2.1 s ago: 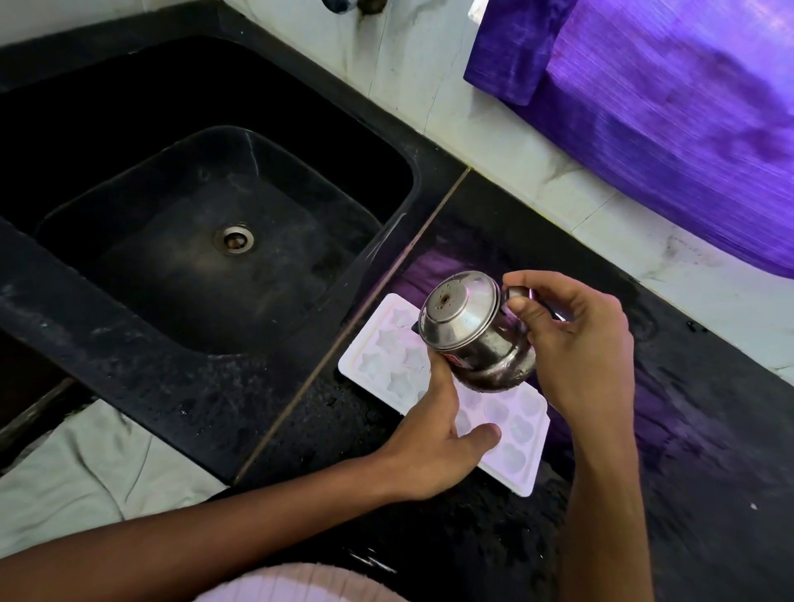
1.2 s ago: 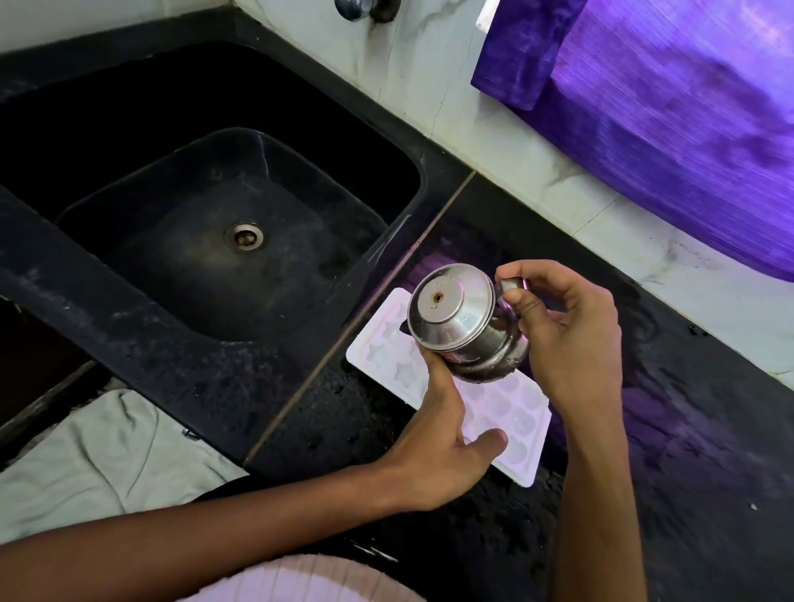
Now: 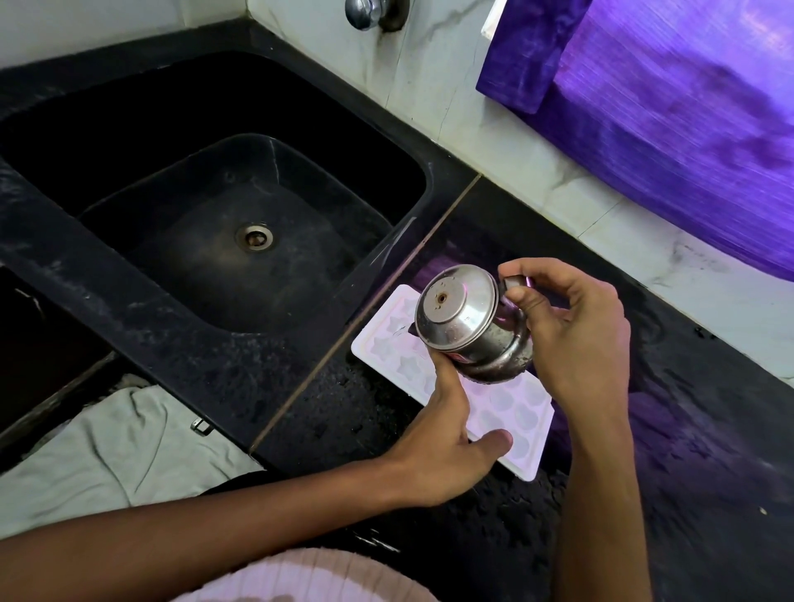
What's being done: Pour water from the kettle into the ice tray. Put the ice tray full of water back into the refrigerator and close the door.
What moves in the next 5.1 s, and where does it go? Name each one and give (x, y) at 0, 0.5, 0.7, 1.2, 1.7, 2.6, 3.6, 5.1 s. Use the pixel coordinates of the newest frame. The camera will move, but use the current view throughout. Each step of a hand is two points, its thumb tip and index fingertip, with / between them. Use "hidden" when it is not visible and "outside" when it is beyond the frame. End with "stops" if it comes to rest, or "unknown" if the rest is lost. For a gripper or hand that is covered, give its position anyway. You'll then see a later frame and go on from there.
small steel kettle: (473, 323) (479, 319) (482, 317) (514, 285) (537, 229) (521, 222) (519, 230) (519, 230)
white plastic ice tray: (465, 389) (465, 389) (465, 389) (465, 389) (465, 389) (465, 389) (465, 389) (452, 378)
right hand: (509, 281)/(498, 263) (525, 283)/(515, 266) (535, 284)/(523, 266) (571, 284)/(567, 266) (575, 248)/(580, 229) (548, 241)/(551, 227) (556, 411)/(573, 388) (532, 454)/(530, 435)

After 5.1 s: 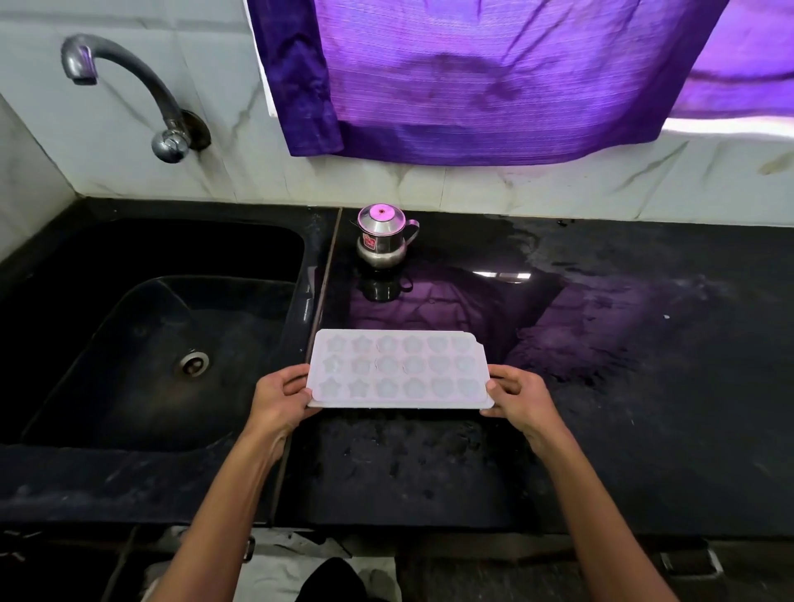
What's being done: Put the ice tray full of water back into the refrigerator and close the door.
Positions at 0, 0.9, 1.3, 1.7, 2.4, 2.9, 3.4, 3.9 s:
white plastic ice tray: (399, 369) (246, 387) outside outside hidden hidden hidden hidden
left hand: (307, 396)/(307, 374) (127, 474)/(122, 440) outside unknown
right hand: (488, 384)/(481, 372) (355, 357)/(341, 344) (124, 479)/(92, 472) outside unknown

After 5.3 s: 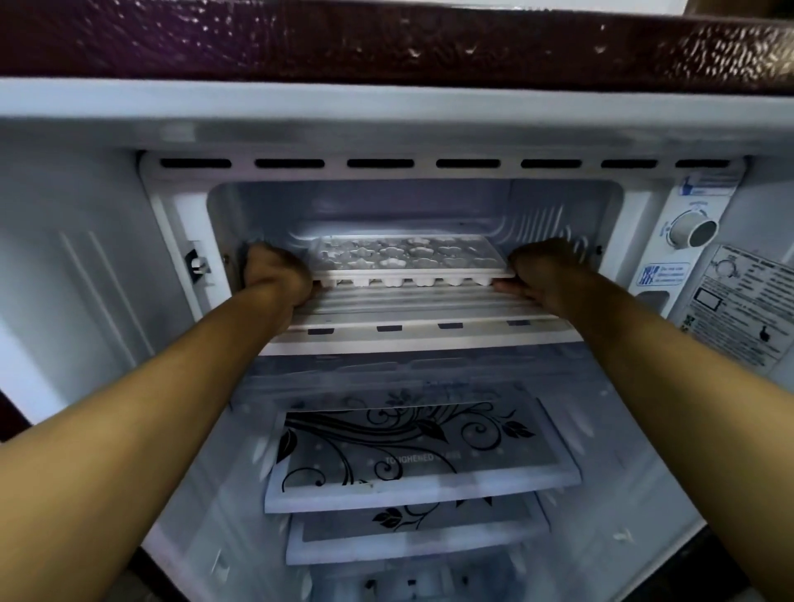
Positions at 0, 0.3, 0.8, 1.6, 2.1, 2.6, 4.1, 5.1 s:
left hand: (309, 250)/(312, 243) (288, 265)/(292, 268) (322, 431)/(316, 363) unknown
right hand: (507, 254)/(502, 254) (517, 269)/(517, 279) (595, 466)/(588, 401) unknown

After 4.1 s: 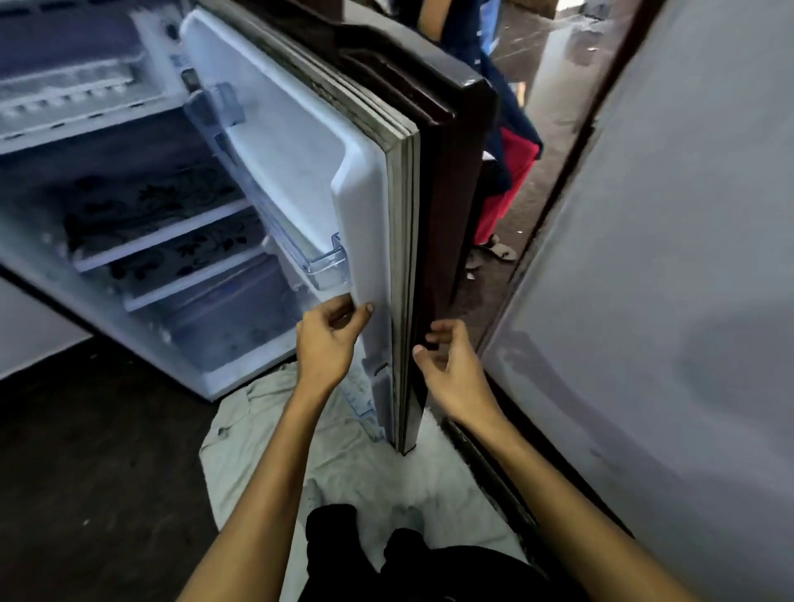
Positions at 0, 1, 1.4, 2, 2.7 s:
maroon refrigerator door: (341, 223) (217, 230) (217, 210) (209, 190) (200, 187)
left hand: (370, 306)/(370, 312) (66, 388)/(45, 381) (23, 378)/(13, 365) outside outside
right hand: (415, 344)/(427, 325) (126, 371)/(150, 336) (16, 332)/(15, 311) outside outside

